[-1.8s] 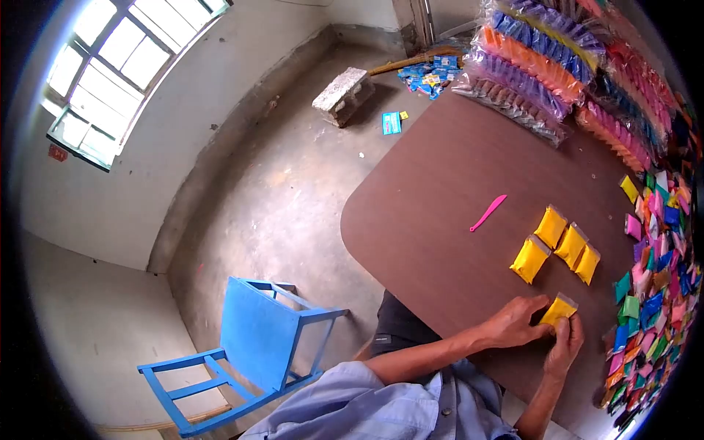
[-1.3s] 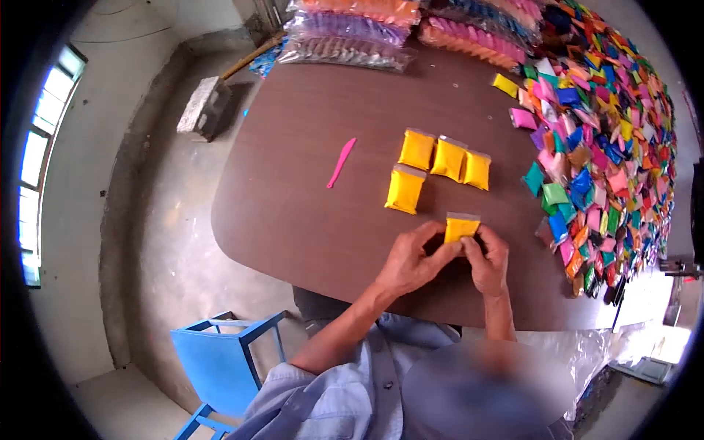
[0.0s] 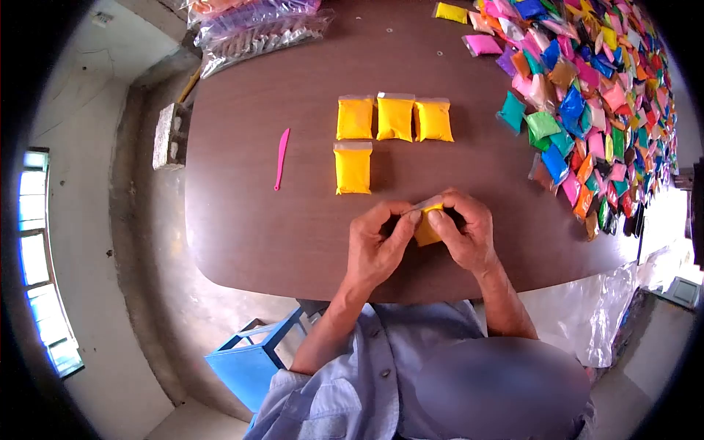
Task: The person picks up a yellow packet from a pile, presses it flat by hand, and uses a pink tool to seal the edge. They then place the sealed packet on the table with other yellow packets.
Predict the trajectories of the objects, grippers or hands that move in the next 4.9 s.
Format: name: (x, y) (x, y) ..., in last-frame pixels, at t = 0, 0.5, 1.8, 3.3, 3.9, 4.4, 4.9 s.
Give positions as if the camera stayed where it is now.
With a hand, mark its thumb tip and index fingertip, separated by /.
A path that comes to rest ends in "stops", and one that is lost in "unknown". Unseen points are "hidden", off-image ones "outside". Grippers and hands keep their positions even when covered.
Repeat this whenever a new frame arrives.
yellow packet: (428, 221) (428, 218) (416, 197) (420, 204) (425, 210) (424, 216) (427, 220)

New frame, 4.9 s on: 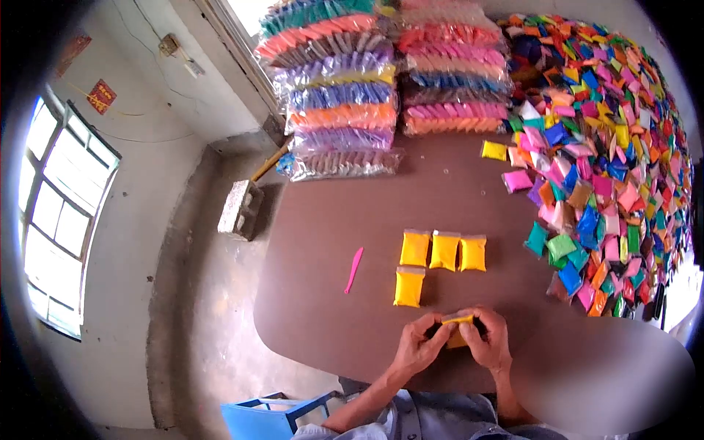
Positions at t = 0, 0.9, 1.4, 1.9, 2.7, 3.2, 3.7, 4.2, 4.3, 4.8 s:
yellow packet: (458, 328) (476, 320) (510, 298) (503, 293) (503, 296) (500, 301) (498, 309) (496, 313) (496, 312) (500, 309)
left hand: (452, 326)/(452, 321) (475, 328)/(466, 321) (506, 309)/(499, 304) (498, 306)/(498, 297) (496, 305)/(492, 302) (498, 305)/(494, 299) (498, 303)/(496, 302) (496, 302)/(498, 299) stops
right hand: (464, 324)/(464, 318) (488, 313)/(482, 312) (523, 301)/(514, 301) (513, 301)/(508, 302) stops

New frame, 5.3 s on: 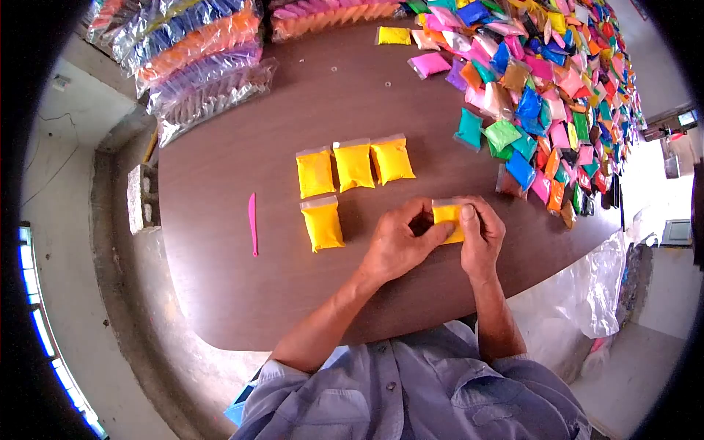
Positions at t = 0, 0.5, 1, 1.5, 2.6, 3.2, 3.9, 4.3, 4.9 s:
yellow packet: (448, 220) (452, 206) (447, 198) (445, 205) (441, 220) (421, 226) (420, 228) (420, 228) (438, 265)
pink plastic knife tool: (253, 223) (253, 223) (253, 223) (253, 223) (253, 223) (253, 223) (253, 223) (254, 222) (261, 253)
left hand: (446, 224)/(440, 216) (448, 229)/(441, 214) (445, 222)/(439, 206) (443, 223)/(437, 211) (437, 214)/(436, 213) (341, 284)/(329, 269) (263, 248)/(250, 239) (255, 241)/(248, 235) (258, 269)/(254, 271)
right hand: (464, 208)/(457, 203) (463, 208)/(459, 197) (456, 212)/(452, 201) (454, 218)/(450, 208) (452, 213)/(449, 208) (431, 222)/(441, 202) (417, 269)/(424, 230) (416, 268)/(423, 229) (437, 299)/(440, 271)

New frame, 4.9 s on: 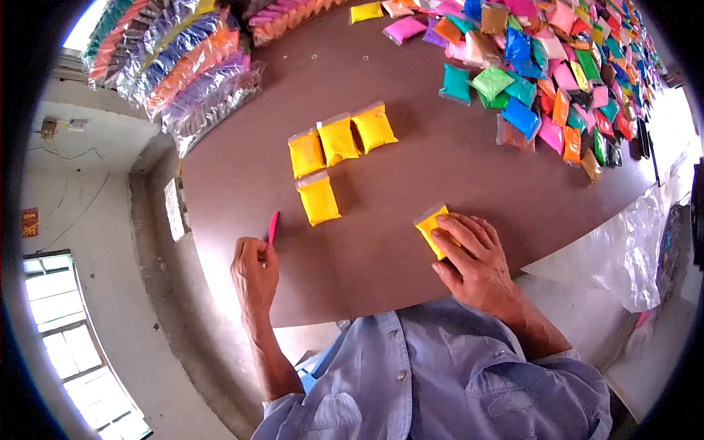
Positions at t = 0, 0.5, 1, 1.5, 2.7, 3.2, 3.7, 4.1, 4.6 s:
pink plastic knife tool: (272, 234) (310, 258) (358, 234) (372, 234) (430, 224) (434, 218) (435, 235) (414, 217) (412, 216)
left hand: (268, 249)/(263, 251) (313, 275)/(312, 274) (358, 258)/(360, 238) (364, 249)/(364, 235) (426, 229)/(419, 227) (428, 222)/(421, 226) (424, 242)/(419, 239) (404, 226)/(399, 227) (404, 226)/(398, 228)

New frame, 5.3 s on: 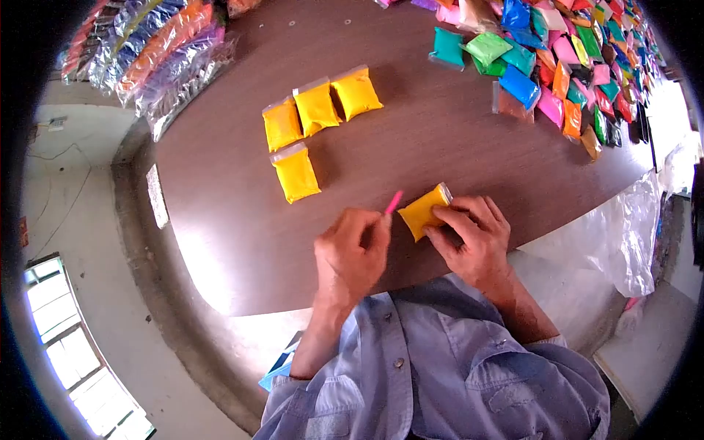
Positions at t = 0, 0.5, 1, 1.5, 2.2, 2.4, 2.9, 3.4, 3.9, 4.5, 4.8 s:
pink plastic knife tool: (392, 207) (388, 207) (378, 211) (377, 208) (421, 213) (419, 195) (421, 202) (417, 200) (410, 202) (384, 197) (413, 209)
left hand: (383, 218)/(375, 221) (377, 219)/(371, 221) (371, 225)/(365, 227) (372, 219)/(364, 223) (412, 218)/(406, 219) (410, 205)/(403, 209) (411, 209)/(402, 213) (410, 208)/(403, 210) (401, 211)/(394, 212) (380, 209)/(372, 209) (401, 219)/(396, 218)
right hand: (433, 228)/(440, 213) (431, 227)/(440, 212) (439, 225)/(443, 214) (432, 228)/(444, 215) (433, 226)/(446, 212) (434, 226)/(447, 214) (435, 227)/(449, 213) (437, 228)/(450, 215) (440, 228)/(455, 215) (435, 225)/(451, 210) (438, 225)/(449, 203)

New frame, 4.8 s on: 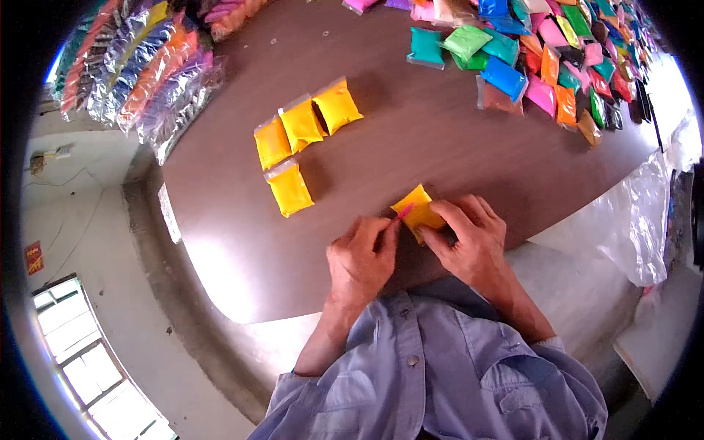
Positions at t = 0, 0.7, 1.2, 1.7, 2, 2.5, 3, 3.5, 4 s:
yellow packet: (419, 212) (410, 212) (403, 215) (407, 213) (404, 217) (413, 211) stops
pink plastic knife tool: (401, 214) (380, 196) (387, 204) (378, 204) (373, 207) (394, 217) (398, 200) (405, 189) (414, 218)
left hand: (391, 225)/(386, 225) (374, 208)/(367, 212) (377, 217)/(371, 218) (370, 218)/(364, 219) (366, 219)/(360, 223) (385, 227)/(377, 229) (390, 212)/(382, 215) (394, 200)/(388, 201) (407, 229)/(397, 233)
right hand: (428, 229)/(436, 207) (428, 226)/(432, 209) (419, 227)/(420, 205) (417, 226)/(420, 195) (419, 237)/(418, 204) (434, 210)/(436, 199) (434, 210)/(437, 202) (436, 212)/(440, 204) (437, 208)/(439, 198)

